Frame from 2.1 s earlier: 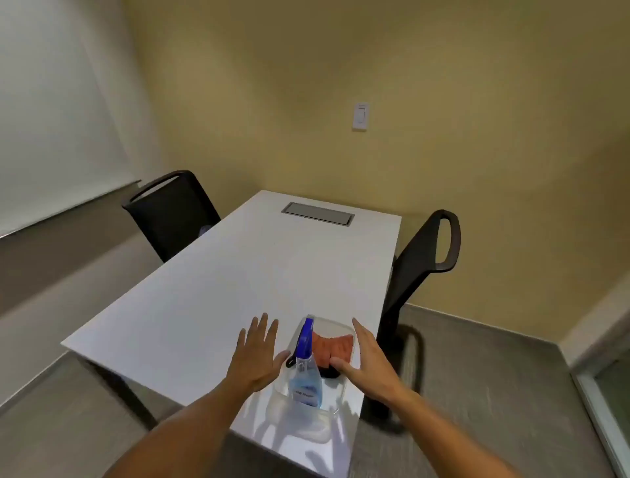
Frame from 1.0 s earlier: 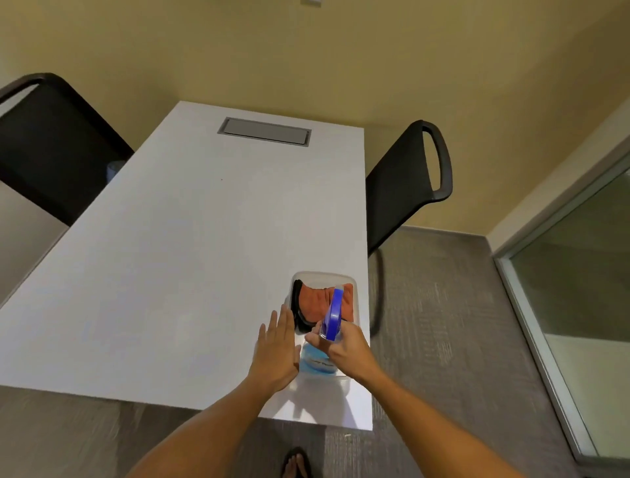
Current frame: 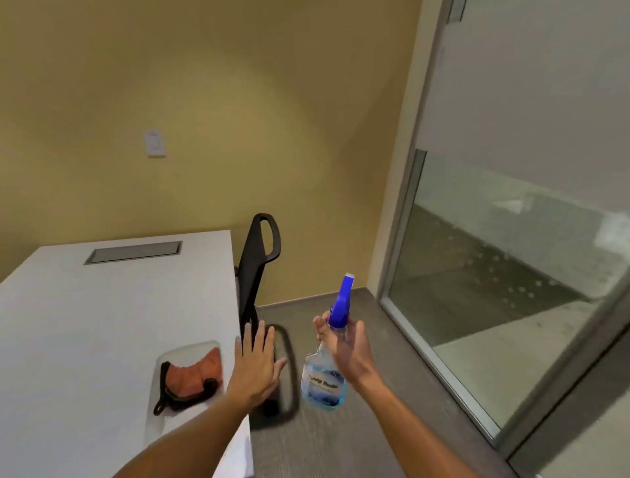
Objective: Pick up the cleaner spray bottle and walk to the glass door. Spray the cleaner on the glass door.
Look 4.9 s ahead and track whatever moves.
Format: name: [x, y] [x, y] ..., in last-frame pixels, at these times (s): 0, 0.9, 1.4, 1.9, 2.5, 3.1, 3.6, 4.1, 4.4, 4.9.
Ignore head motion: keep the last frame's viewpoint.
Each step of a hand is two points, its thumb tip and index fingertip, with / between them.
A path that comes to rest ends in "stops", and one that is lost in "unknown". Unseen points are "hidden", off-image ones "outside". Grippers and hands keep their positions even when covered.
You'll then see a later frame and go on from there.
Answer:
spray bottle with blue trigger head: [330, 353] outside outside outside outside outside outside outside outside outside
left hand: [289, 354]/[272, 328] [526, 366]/[511, 318] outside/[626, 265] outside outside outside outside outside outside outside
right hand: [316, 316]/[324, 328] outside outside outside outside outside outside outside outside outside

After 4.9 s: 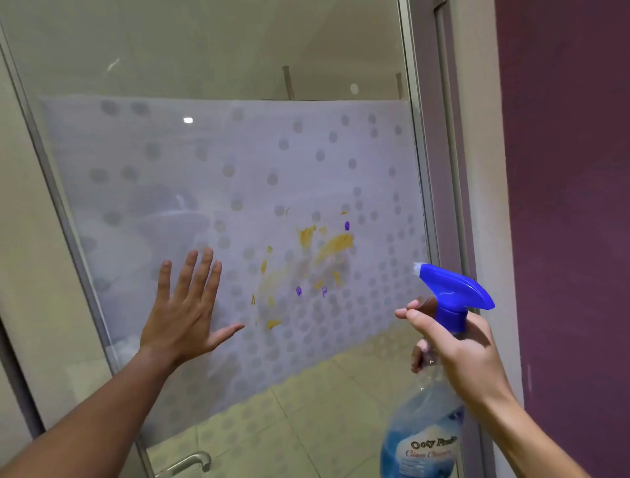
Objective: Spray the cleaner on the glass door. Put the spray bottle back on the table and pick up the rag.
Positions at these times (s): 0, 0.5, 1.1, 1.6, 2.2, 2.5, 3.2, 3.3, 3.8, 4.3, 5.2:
spray bottle with blue trigger head: [438, 384] [474, 397] [502, 385] [493, 421] outside outside hidden hidden hidden hidden hidden
left hand: [240, 322]/[212, 262] [239, 323]/[212, 263] [244, 322]/[213, 267] [270, 372]/[221, 326] outside outside unknown
right hand: [409, 312]/[413, 319] [446, 326]/[451, 334] [476, 313]/[480, 316] [456, 365]/[475, 374] outside unknown

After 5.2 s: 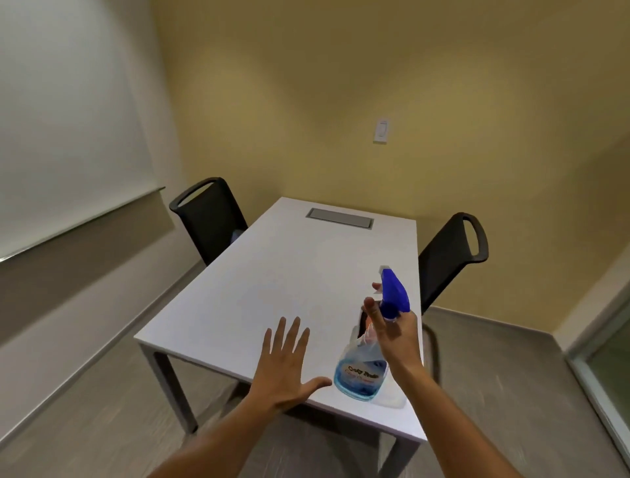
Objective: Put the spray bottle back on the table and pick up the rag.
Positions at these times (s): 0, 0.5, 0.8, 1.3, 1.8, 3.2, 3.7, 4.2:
spray bottle with blue trigger head: [374, 340] [329, 309] [329, 311] [321, 312] [323, 307] stops
left hand: [329, 379]/[306, 335] [317, 345]/[291, 321] [325, 350]/[297, 330] [345, 339]/[318, 339] unknown
right hand: [368, 301]/[377, 293] [313, 289]/[319, 281] [312, 297]/[318, 293] [305, 306]/[314, 297] unknown

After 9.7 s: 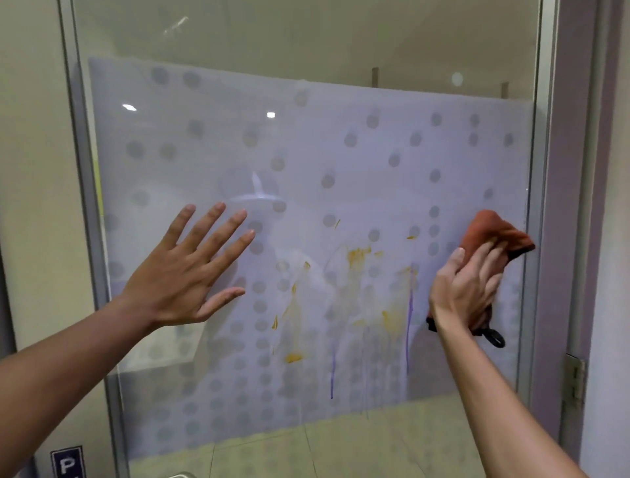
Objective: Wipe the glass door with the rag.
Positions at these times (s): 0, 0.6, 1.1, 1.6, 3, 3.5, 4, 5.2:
orange rag with black trim: [480, 268] [338, 238] [331, 300] [438, 268] hidden [245, 415] [270, 364] [436, 311]
left hand: [241, 283]/[246, 226] [233, 272]/[244, 225] stops
right hand: [465, 253]/[496, 244] [309, 253]/[326, 212] [329, 320]/[302, 305] [424, 290]/[411, 265] unknown

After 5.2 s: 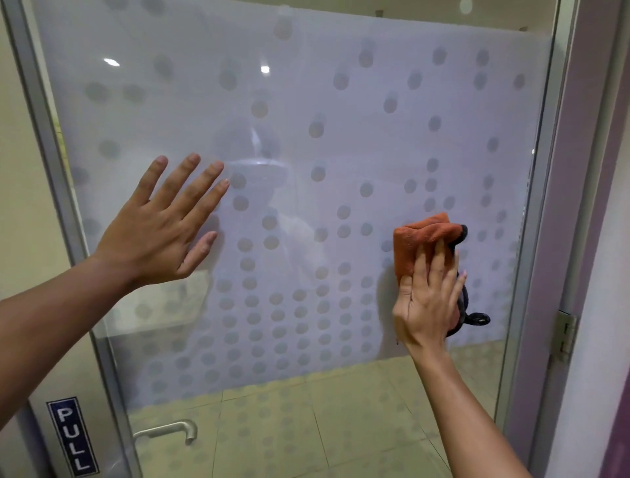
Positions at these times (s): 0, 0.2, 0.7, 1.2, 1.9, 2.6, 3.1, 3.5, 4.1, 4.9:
orange rag with black trim: [429, 268] [440, 285] [405, 347] [277, 417] [227, 457] [346, 438] [404, 393] [396, 334] [394, 171] [301, 112]
right hand: [410, 274]/[426, 242] [420, 291]/[445, 260] [372, 350]/[404, 323] [259, 444]/[258, 399] outside/[199, 467] [355, 452]/[329, 453] [421, 401]/[383, 396] [412, 348]/[380, 330] [390, 200]/[386, 149] [288, 147]/[283, 79]

